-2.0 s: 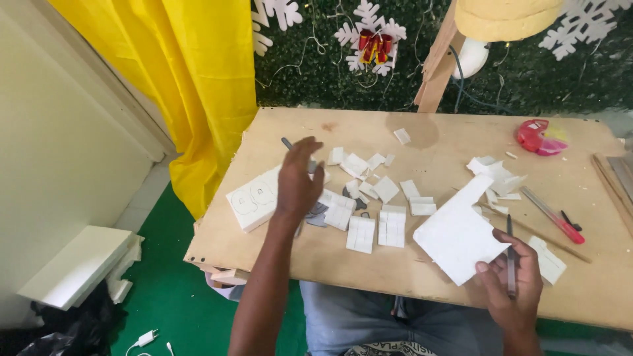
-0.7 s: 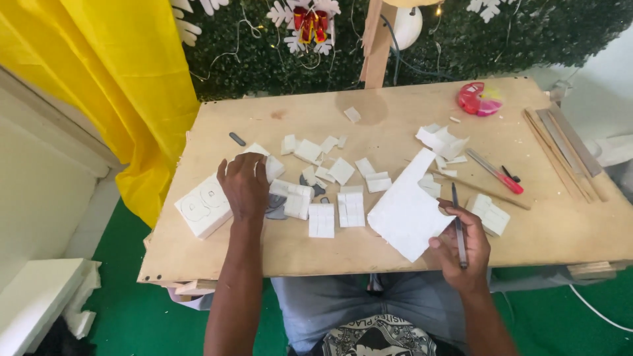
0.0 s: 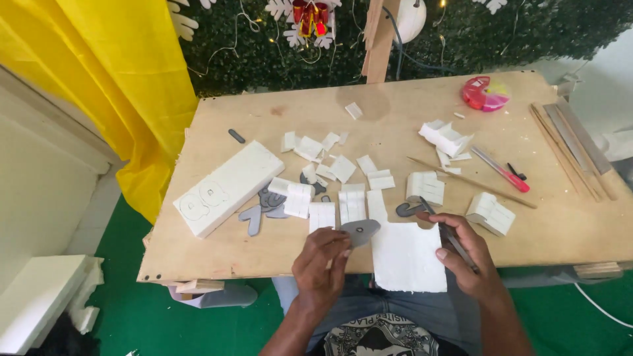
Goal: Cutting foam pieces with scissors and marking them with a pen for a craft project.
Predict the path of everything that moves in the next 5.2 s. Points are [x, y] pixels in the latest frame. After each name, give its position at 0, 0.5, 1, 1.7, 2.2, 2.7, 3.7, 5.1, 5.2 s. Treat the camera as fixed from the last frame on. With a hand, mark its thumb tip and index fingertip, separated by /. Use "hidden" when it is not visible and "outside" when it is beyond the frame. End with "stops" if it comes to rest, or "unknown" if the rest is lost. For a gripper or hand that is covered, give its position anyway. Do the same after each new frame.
flat white foam sheet: [408, 255] [410, 239] [413, 240] [422, 234] [421, 239] [425, 243] [406, 242] stops
black ballpoint pen: [449, 235] [462, 224] [464, 236] [490, 234] [457, 242] [469, 233] [445, 242] [412, 271] [412, 271]
gray rounded template with a hole: [360, 231] [393, 236] [398, 234] [426, 244] [426, 244] [426, 244] [419, 252] [398, 249] [398, 250]
left hand: [350, 247]/[348, 247] [389, 262]/[389, 254] [389, 256]/[384, 231] [373, 249]/[370, 223] [360, 241]/[361, 233] [370, 253]/[367, 215] [394, 281]/[387, 252] [388, 276]/[376, 245] [388, 276]/[378, 247]
right hand: [442, 256]/[432, 220] [444, 233]/[443, 207] [443, 248]/[448, 217] [459, 251]/[476, 213] [442, 283]/[443, 226] [443, 293]/[459, 223] [437, 275]/[439, 241] [408, 300]/[403, 267] [407, 300]/[403, 268]

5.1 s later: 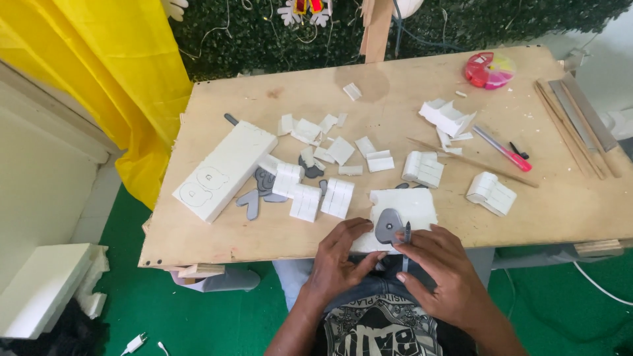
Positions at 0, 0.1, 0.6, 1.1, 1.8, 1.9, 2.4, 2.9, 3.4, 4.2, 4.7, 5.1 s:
black ballpoint pen: [405, 249] [405, 249] [408, 246] [409, 248] [472, 250] [481, 246] [459, 249] [424, 256] [424, 253] [455, 241] [444, 240] [423, 231]
gray rounded template with a hole: [390, 226] [389, 227] [391, 228] [392, 226] [395, 224] [395, 225] [394, 224] [391, 224] [391, 223] [396, 222] [396, 212] [393, 205]
left hand: [382, 255]/[370, 224] [382, 255]/[372, 227] [381, 256]/[378, 230] [381, 255]/[380, 229] [380, 256]/[380, 229] [380, 256]/[380, 229] [381, 255]/[380, 227] [379, 255]/[373, 221] [379, 257]/[374, 227] [387, 258]/[384, 235] [394, 260]/[384, 225] [390, 255]/[381, 213]
right hand: [402, 278]/[397, 245] [401, 278]/[396, 247] [402, 277]/[397, 243] [405, 277]/[401, 240] [451, 248]/[461, 232] [460, 240]/[458, 228] [432, 251]/[433, 229] [405, 261]/[400, 241] [403, 257]/[401, 241] [429, 248]/[431, 226] [421, 248]/[421, 223] [401, 248]/[402, 224]

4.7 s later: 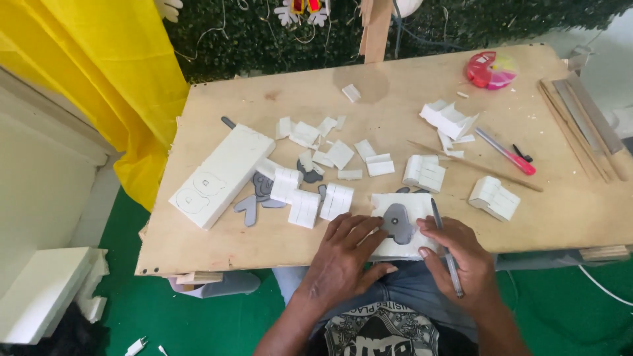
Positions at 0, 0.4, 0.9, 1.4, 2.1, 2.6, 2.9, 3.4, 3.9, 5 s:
flat white foam sheet: [404, 226] [400, 227] [399, 226] [397, 229] [397, 231] [397, 230] [397, 229] [397, 225] [401, 214] [397, 210]
black ballpoint pen: [446, 247] [425, 238] [422, 236] [421, 237] [419, 236] [418, 235] [418, 235] [420, 234] [419, 227] [413, 214]
gray rounded template with a hole: [397, 222] [394, 215] [393, 212] [392, 211] [392, 212] [392, 211] [391, 211] [391, 209] [392, 202] [388, 203]
left hand: [395, 268]/[385, 231] [391, 263]/[381, 219] [390, 258]/[375, 213] [390, 259]/[382, 224] [399, 267]/[389, 216] [400, 268]/[397, 193] [398, 262]/[393, 180] [396, 262]/[393, 183] [397, 230]/[384, 169] [390, 232]/[365, 185]
right hand: [422, 255]/[423, 229] [402, 255]/[403, 231] [397, 255]/[397, 230] [395, 255]/[398, 228] [391, 256]/[396, 224] [392, 256]/[396, 226] [392, 255]/[397, 224] [391, 254]/[396, 222] [390, 247]/[396, 215] [383, 247]/[392, 217]

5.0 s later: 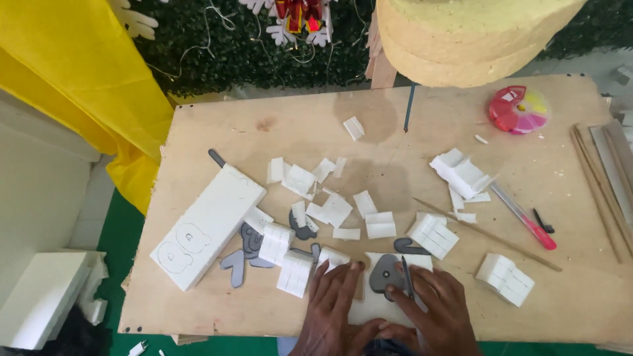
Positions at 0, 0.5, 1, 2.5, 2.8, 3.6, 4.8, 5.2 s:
flat white foam sheet: [394, 291] [397, 291] [399, 292] [408, 294] stops
black ballpoint pen: [411, 292] [411, 293] [413, 297] [459, 292] [451, 296] [446, 296] [462, 300] [460, 275]
left hand: [384, 321]/[359, 266] [387, 307]/[386, 263] [382, 311]/[388, 285] [382, 303]/[388, 286] [385, 304]/[389, 284] [386, 315]/[398, 279] [391, 321]/[395, 280] [403, 333]/[395, 280]
right hand: [377, 328]/[389, 292] [377, 333]/[390, 293] [378, 332]/[390, 293] [430, 284]/[430, 265] [425, 287]/[424, 271] [419, 289]/[419, 269] [433, 296]/[431, 287] [432, 272]/[427, 261]

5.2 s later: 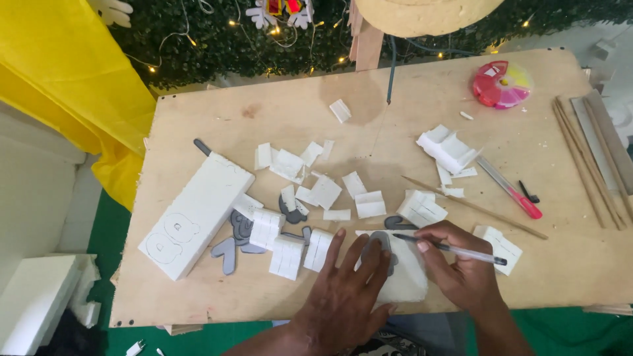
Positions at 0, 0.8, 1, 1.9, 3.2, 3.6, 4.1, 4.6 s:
black ballpoint pen: [450, 248] [435, 243] [435, 244] [402, 217] [425, 218] [431, 224] [389, 218] [385, 223]
left hand: [394, 307]/[387, 256] [409, 315]/[390, 262] [409, 315]/[391, 264] [413, 312]/[381, 260] [410, 310]/[382, 261] [410, 317]/[381, 261] [419, 318]/[382, 261] [412, 316]/[381, 263]
right hand: [423, 247]/[418, 237] [408, 244]/[402, 237] [406, 245]/[404, 237] [379, 231]/[382, 233] [400, 228]/[399, 226] [408, 235]/[403, 231] [369, 234]/[373, 236] [366, 239]/[370, 239]

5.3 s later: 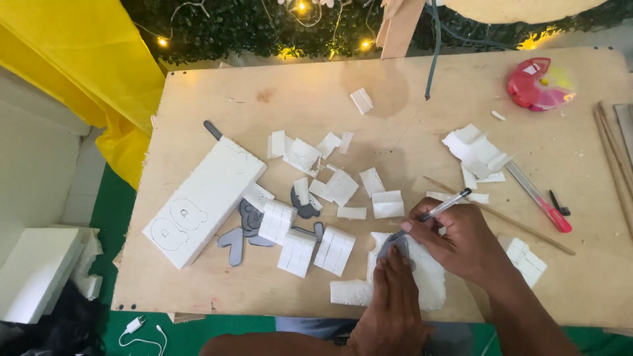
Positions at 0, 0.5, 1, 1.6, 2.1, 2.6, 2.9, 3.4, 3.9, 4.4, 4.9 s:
black ballpoint pen: [430, 214] [483, 248] [484, 266] [479, 264] [486, 271] [477, 267] [482, 272] [468, 309] [493, 307] [484, 289] [485, 287]
left hand: [433, 325]/[402, 263] [431, 329]/[407, 263] [433, 332]/[410, 265] [430, 330]/[409, 267] [424, 326]/[409, 264] [423, 325]/[410, 262] [420, 320]/[410, 261] [414, 300]/[410, 258] [422, 321]/[407, 267] stops
right hand: [408, 228]/[412, 229] [450, 251]/[447, 239] [455, 270]/[451, 261] [448, 268]/[443, 262] [455, 271]/[449, 265] [446, 271]/[442, 261] [450, 273]/[447, 266] [441, 301]/[445, 284] [459, 298]/[462, 288] [452, 287]/[451, 282] [453, 285]/[452, 280]

